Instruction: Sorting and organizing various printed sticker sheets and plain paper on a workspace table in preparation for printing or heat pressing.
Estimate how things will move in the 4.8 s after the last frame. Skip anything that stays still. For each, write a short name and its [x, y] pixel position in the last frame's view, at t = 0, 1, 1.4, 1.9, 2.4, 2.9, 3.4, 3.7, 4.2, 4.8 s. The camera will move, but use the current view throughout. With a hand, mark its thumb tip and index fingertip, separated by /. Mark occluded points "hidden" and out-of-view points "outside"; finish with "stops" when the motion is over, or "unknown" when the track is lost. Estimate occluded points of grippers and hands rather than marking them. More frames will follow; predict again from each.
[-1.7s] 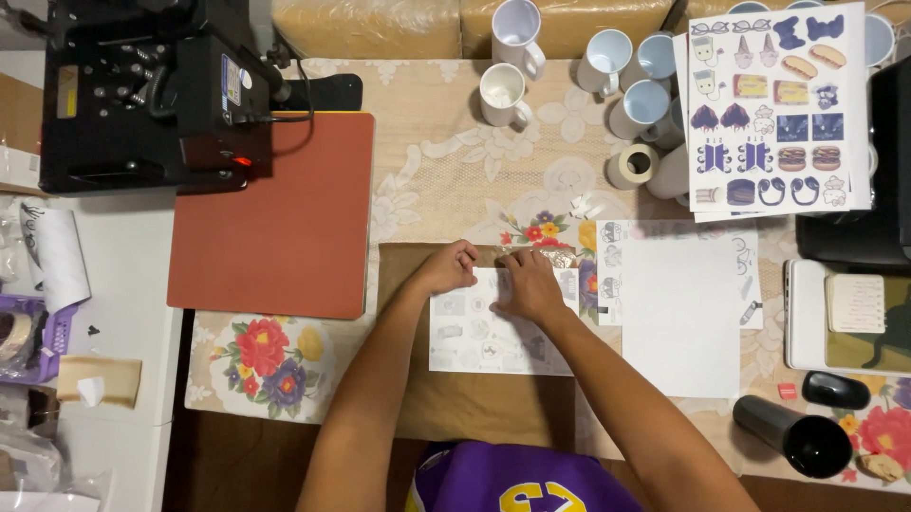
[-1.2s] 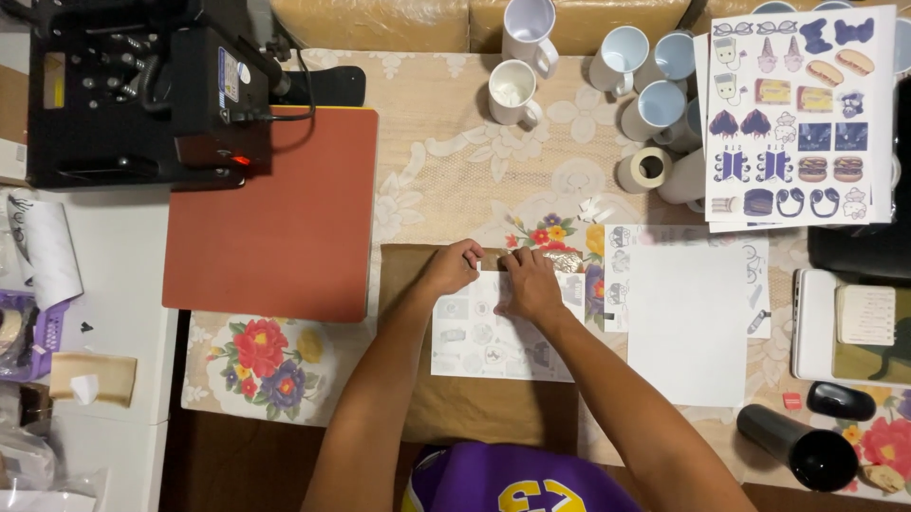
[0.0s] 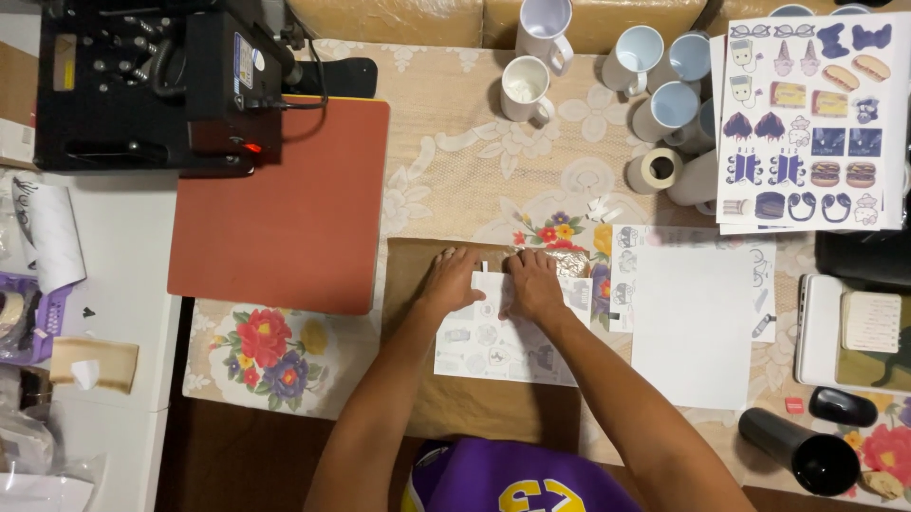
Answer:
white sheet with faint printed designs: [512, 329] [514, 337] [520, 331] [523, 333] [525, 331] [525, 330] [523, 328] [524, 317] [592, 316] [594, 356]
left hand: [482, 296]/[478, 266] [481, 291]/[480, 280] [466, 288]/[460, 267] [482, 285]/[478, 275] [485, 280]/[481, 280] [486, 283]/[484, 278] [484, 284]/[482, 278] [487, 281]/[485, 271] [493, 308]/[446, 247] [496, 313]/[549, 288]
right hand: [506, 316]/[510, 272] [504, 315]/[511, 278] [516, 294]/[515, 276] [513, 283]/[511, 272] [514, 281]/[517, 273] [517, 284]/[521, 281] [519, 287]/[520, 283] [541, 299]/[541, 290] [604, 306]/[588, 312] [601, 408]/[580, 384]

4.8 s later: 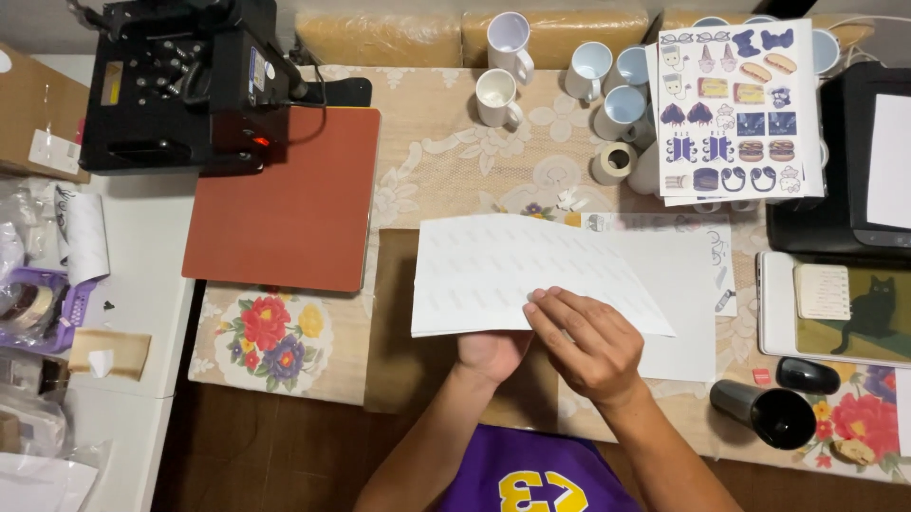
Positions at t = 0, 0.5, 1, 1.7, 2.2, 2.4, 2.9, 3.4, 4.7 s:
white sheet with faint printed designs: [530, 277] [550, 261] [554, 266] [562, 267] [556, 257] [515, 246] [504, 216] [505, 220] [499, 223]
left hand: [467, 280]/[513, 255] [472, 279]/[520, 254] [474, 274]/[525, 248] [443, 279]/[516, 241] [464, 270]/[500, 247] [428, 247]/[463, 219] [379, 211]/[413, 181] [413, 228]/[421, 198] [408, 236]/[407, 200]
right hand: [538, 323]/[525, 310] [536, 338]/[501, 319] [546, 341]/[495, 322] [540, 331]/[497, 303] [509, 359]/[504, 312] [593, 299]/[652, 247] [587, 295]/[587, 279] [573, 307]/[586, 279] [585, 293]/[606, 275]

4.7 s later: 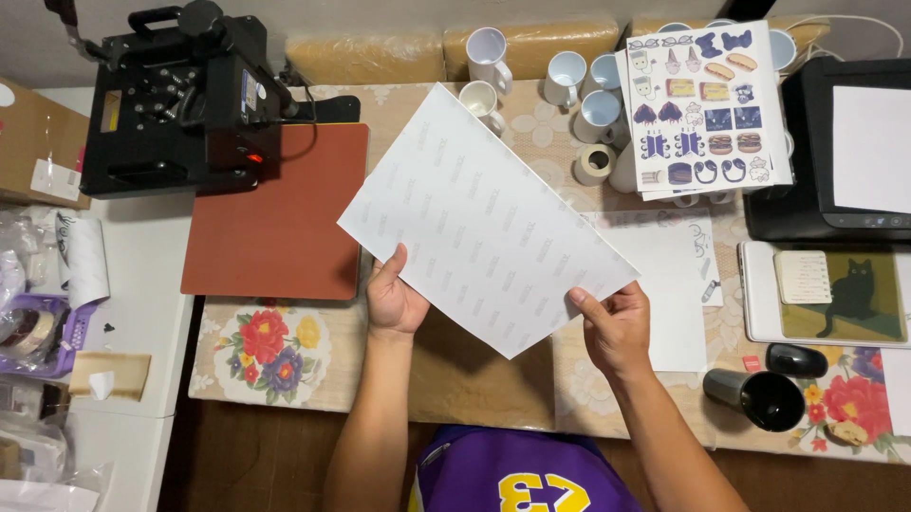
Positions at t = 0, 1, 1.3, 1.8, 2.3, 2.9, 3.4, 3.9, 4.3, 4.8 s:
white sheet with faint printed designs: [484, 220] [494, 245] [496, 266] [506, 274] [502, 292] stops
small white tape strip: hidden hidden hidden hidden hidden [559, 208] [559, 205] [517, 247] [537, 265] [545, 276]
left hand: [400, 242]/[398, 207] [416, 260]/[409, 240] [423, 250]/[439, 224] [474, 274]/[482, 262] [481, 298]/[471, 281] [472, 305]/[449, 289] [471, 296]/[455, 284] [515, 247]/[511, 241] [527, 264]/[536, 256] [542, 277]/[542, 272]
right hand: [573, 288]/[592, 269] [586, 295]/[589, 276] [570, 317]/[532, 327] [517, 346]/[503, 334] [481, 385]/[474, 351] [561, 233]/[569, 218] [568, 211]/[565, 207] [524, 248]/[521, 239] [540, 273]/[540, 266] [553, 281]/[543, 283]

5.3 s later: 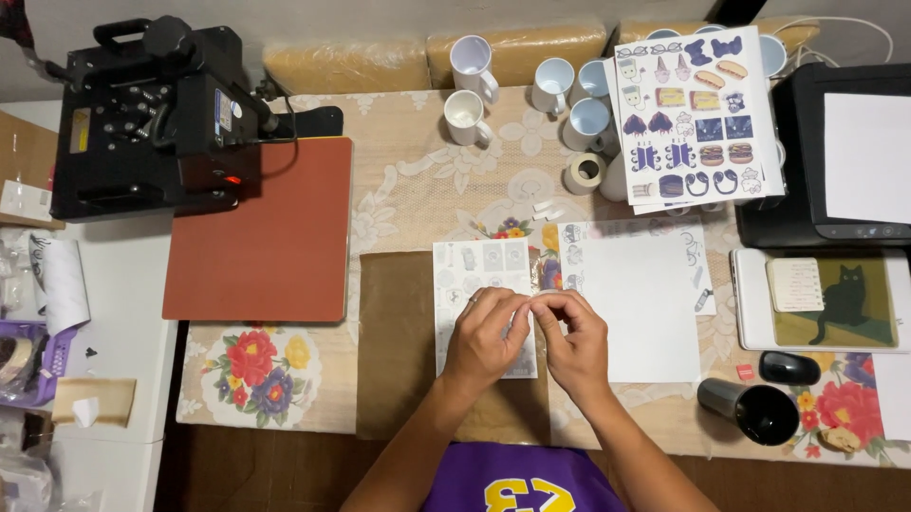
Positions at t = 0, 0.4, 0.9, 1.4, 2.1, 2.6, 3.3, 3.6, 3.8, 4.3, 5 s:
small white tape strip: [531, 299] [525, 300] [470, 317] [468, 317] [465, 331] [452, 334] [441, 301] stops
left hand: [525, 303]/[531, 301] [517, 299]/[519, 304] [453, 323]/[462, 321] [457, 318]/[464, 312] [446, 325]/[459, 320] [452, 338]/[447, 327] [447, 298]/[434, 290] stops
right hand: [535, 302]/[530, 303] [552, 295]/[545, 299] [570, 212]/[573, 202] [478, 318]/[470, 314] [472, 332]/[467, 315] [461, 336]/[453, 320] [489, 352]/[486, 318] [492, 361]/[486, 325] [494, 363]/[486, 327] [496, 365]/[486, 329] [529, 314]/[550, 304]

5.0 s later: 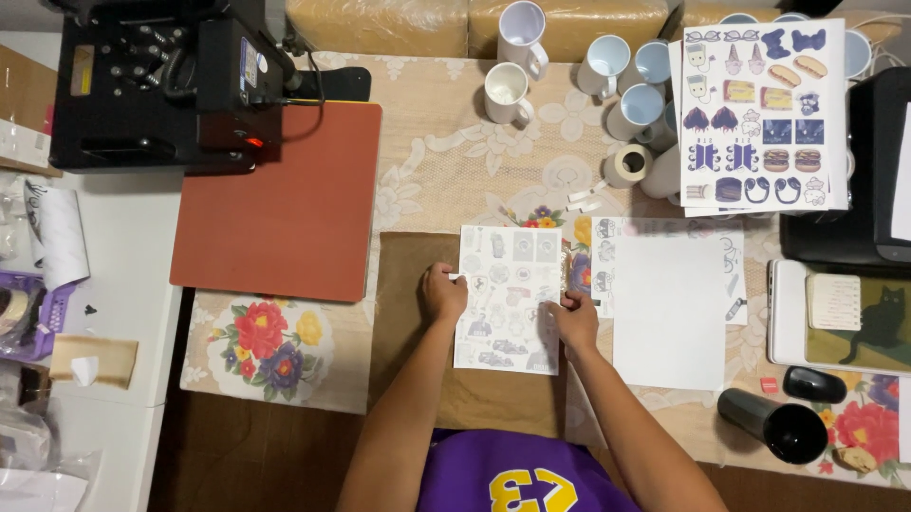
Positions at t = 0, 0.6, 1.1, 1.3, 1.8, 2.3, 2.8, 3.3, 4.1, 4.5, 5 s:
white sheet with faint printed designs: [508, 299] [504, 302] [514, 299] [517, 298] [538, 296] [543, 302] [533, 302] [511, 292] stops
left hand: [460, 278]/[450, 270] [460, 277]/[451, 270] [459, 267]/[449, 260] [464, 263]/[449, 254] [472, 262]/[464, 262] [482, 270]/[486, 270] [480, 265]/[481, 264] [463, 268]/[459, 271] [458, 287]/[453, 287] [475, 282]/[473, 281] [490, 304]/[489, 303]
right hand: [546, 304]/[567, 295] [537, 293]/[545, 279] [541, 293]/[541, 274] [551, 293]/[552, 273] [571, 296]/[576, 279] [582, 295]/[586, 276] [569, 293]/[571, 273] [554, 291]/[559, 285] [573, 225]/[573, 218] [582, 228]/[580, 221] [574, 231]/[573, 226]

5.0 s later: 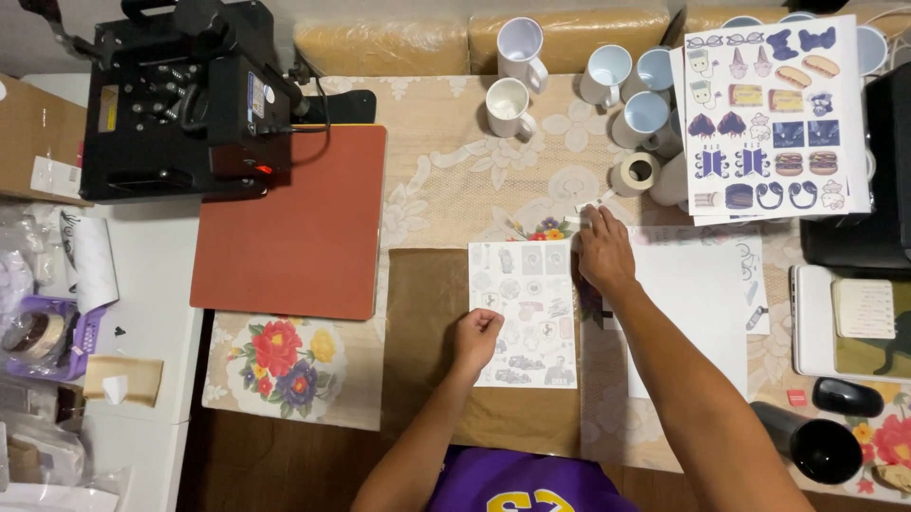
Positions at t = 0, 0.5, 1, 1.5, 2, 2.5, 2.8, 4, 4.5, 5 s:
small white tape strip: [585, 210] [557, 251] [539, 298] [536, 314] [471, 325] [487, 354] [478, 351] [468, 339] stops
left hand: [500, 318]/[499, 318] [504, 305]/[504, 304] [536, 306]/[538, 295] [530, 313]/[535, 311] [462, 325]/[470, 318] [481, 364]/[482, 351] [473, 355]/[467, 346] [476, 339]/[463, 333] stops
right hand: [584, 243]/[582, 237] [558, 255]/[555, 248] [545, 306]/[550, 288] [544, 318]/[543, 307] [593, 240]/[611, 214] [501, 358]/[494, 344] [501, 367]/[501, 346] [555, 345]/[578, 322] [554, 346]/[575, 325] [553, 336]/[567, 327]

